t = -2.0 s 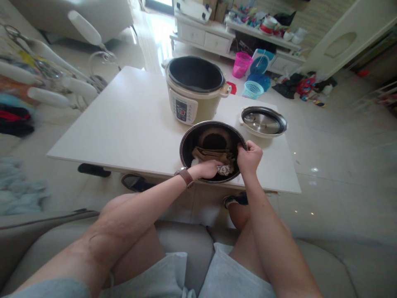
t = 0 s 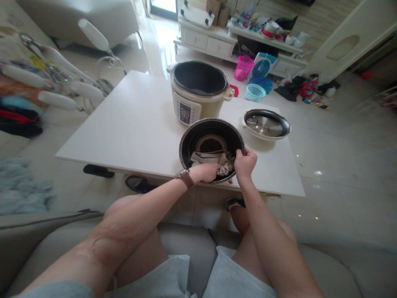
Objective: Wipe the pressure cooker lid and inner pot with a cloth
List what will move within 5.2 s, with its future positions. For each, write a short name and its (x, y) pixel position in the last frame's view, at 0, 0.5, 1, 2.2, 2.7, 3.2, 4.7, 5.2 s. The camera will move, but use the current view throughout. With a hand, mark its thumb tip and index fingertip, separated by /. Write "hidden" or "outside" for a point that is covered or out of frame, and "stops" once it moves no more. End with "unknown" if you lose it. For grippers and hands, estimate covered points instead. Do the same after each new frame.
right hand: (239, 150)/(241, 158) (239, 151)/(241, 158) (239, 151)/(241, 158) (244, 147)/(249, 156) (241, 146)/(248, 159) (240, 150)/(244, 161) (244, 147)/(249, 157) (240, 149)/(242, 161)

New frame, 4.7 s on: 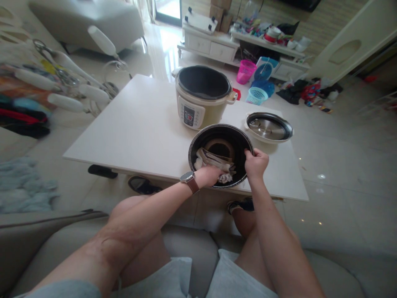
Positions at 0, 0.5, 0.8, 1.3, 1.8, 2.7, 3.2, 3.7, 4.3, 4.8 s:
beige patterned cloth: hidden (222, 161) (218, 164) (220, 147) (217, 158) (220, 168) (209, 162) stops
right hand: (246, 150)/(252, 160) (243, 152)/(245, 164) (243, 154)/(244, 160) (242, 155)/(241, 160) (241, 156)/(243, 161) (241, 155)/(244, 162) (239, 155)/(242, 163) (242, 154)/(246, 160) stops

